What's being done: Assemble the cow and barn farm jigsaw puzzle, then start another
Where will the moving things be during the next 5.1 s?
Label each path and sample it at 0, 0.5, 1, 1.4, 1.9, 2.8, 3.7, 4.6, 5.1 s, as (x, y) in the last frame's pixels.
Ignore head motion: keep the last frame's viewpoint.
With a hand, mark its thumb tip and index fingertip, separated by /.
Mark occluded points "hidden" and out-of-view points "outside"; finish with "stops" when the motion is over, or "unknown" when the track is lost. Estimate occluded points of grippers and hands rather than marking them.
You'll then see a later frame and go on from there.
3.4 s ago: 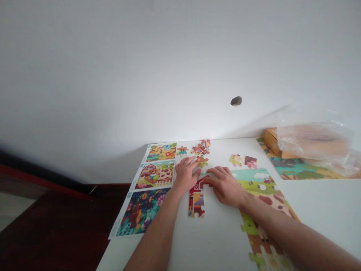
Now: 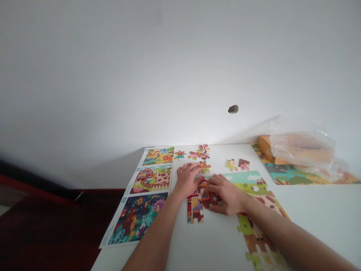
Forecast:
red barn wall puzzle piece: (207, 200) (207, 209) (206, 211) (205, 212) (204, 212) (205, 213) (207, 206) (209, 209) (209, 209)
right hand: (211, 209)/(206, 196) (212, 222)/(207, 204) (211, 226)/(206, 203) (210, 226)/(203, 211) (208, 225)/(202, 212) (209, 209)/(208, 211) (208, 219)/(203, 200) (208, 183)/(207, 182) (202, 169)/(208, 163)

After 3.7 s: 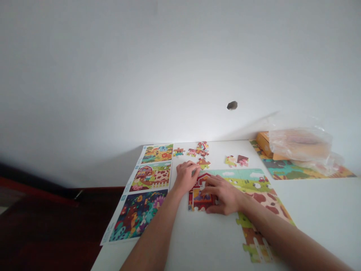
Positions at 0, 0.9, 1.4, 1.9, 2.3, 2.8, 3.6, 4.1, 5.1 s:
orange and green puzzle piece: (204, 163) (204, 163) (202, 162) (213, 164) (221, 160) (220, 159) stops
farmer face puzzle piece: (202, 152) (202, 152) (202, 152) (202, 152) (202, 152) (204, 152) (220, 178) (223, 188) (227, 203)
left hand: (198, 169)/(201, 169) (199, 170)/(201, 171) (198, 169)/(200, 171) (198, 170)/(201, 171) (205, 177)/(207, 175) (206, 178)/(209, 174) (210, 175)/(214, 178) (216, 189)/(222, 184) (220, 203)/(221, 189)
right hand: (208, 215)/(202, 197) (208, 180)/(206, 179) (202, 166)/(208, 160) (217, 169)/(218, 163) (226, 165)/(227, 162) (210, 157)/(210, 153) (222, 180)/(227, 177) (228, 188)/(227, 187) (232, 196)/(231, 198)

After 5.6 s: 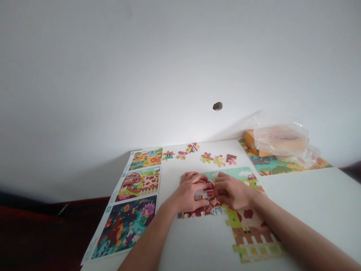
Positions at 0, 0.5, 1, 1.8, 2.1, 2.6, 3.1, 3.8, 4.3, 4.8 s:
pink pig puzzle piece: (182, 155) (182, 155) (182, 155) (182, 155) (182, 155) (182, 155) (182, 155) (182, 155) (182, 156) (188, 161)
left hand: (209, 205)/(211, 190) (207, 203)/(211, 190) (207, 204)/(211, 189) (208, 202)/(216, 205) (207, 202)/(216, 205) (207, 205)/(215, 205) (207, 205)/(215, 205) (197, 182)/(202, 177) (191, 173)/(189, 163) (193, 176)/(193, 167)
right hand: (219, 198)/(219, 199) (216, 205)/(217, 198) (220, 193)/(218, 194) (230, 196)/(221, 202) (230, 198)/(222, 205) (228, 199)/(220, 206) (228, 198)/(219, 206) (224, 173)/(219, 167) stops

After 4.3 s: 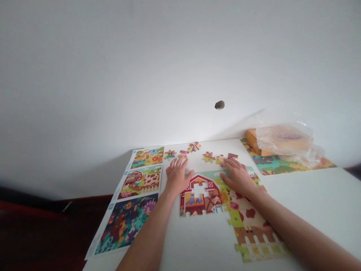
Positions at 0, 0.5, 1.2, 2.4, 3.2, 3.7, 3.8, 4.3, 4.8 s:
orange and green puzzle piece: (209, 157) (209, 157) (209, 157) (209, 157) (210, 150) (211, 148) stops
pink pig puzzle piece: (183, 154) (190, 159) (195, 160) (192, 159) (187, 159) stops
barn window puzzle piece: (195, 147) (195, 147) (195, 147) (195, 147) (195, 147) (196, 149) (198, 150) (204, 160) (201, 178)
left hand: (192, 172)/(190, 161) (194, 174)/(194, 166) (199, 182)/(202, 173) (190, 173)/(196, 168) (188, 172)/(193, 167) (187, 171)/(192, 165) stops
right hand: (223, 173)/(221, 165) (223, 173)/(220, 166) (231, 164)/(233, 155) (233, 161)/(232, 157) (211, 153)/(209, 150) (198, 153)/(195, 148) (198, 154)/(198, 151) (206, 157)/(207, 157) (209, 176)/(207, 173)

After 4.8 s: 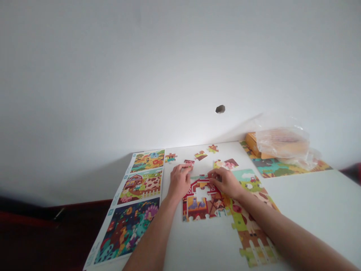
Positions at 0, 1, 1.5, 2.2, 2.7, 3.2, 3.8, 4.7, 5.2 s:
barn window puzzle piece: (204, 181) (201, 190) stops
left hand: (187, 174)/(193, 168) (188, 176)/(196, 174) (191, 177)/(197, 174) (193, 179)/(198, 174) (194, 179)/(198, 174) (200, 195)/(202, 177) (198, 196)/(204, 180) (188, 174)/(189, 168) (190, 176)/(193, 170)
right hand: (211, 179)/(209, 176) (207, 185)/(205, 184) (208, 198)/(201, 190) (209, 199)/(203, 195) (209, 200)/(203, 196) (213, 186)/(206, 185) (215, 188)/(209, 192) (222, 169)/(228, 160) (226, 165)/(226, 159)

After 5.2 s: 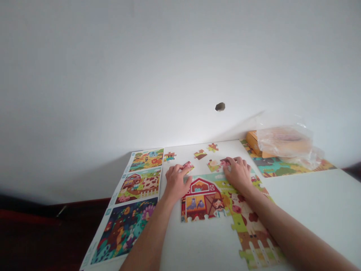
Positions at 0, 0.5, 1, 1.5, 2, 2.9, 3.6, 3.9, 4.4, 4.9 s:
blue overalls puzzle piece: (170, 157) (170, 157) (170, 157) (170, 157) (171, 157) (179, 156) (215, 179) (223, 209) (226, 221) (226, 226)
left hand: (189, 176)/(192, 169) (194, 181)/(199, 175) (192, 178)/(196, 170) (192, 176)/(194, 170) (175, 163)/(173, 161) (178, 158)/(179, 153) (207, 190)/(213, 189) (202, 194)/(215, 186) (211, 199)/(217, 187) (217, 225)/(223, 194)
right hand: (226, 165)/(226, 159) (226, 165)/(224, 158) (225, 164)/(224, 159) (226, 164)/(225, 158) (223, 163)/(224, 160) (226, 161)/(224, 159) (219, 178)/(221, 181) (228, 202)/(229, 203) (229, 212)/(236, 211) (229, 218)/(232, 209)

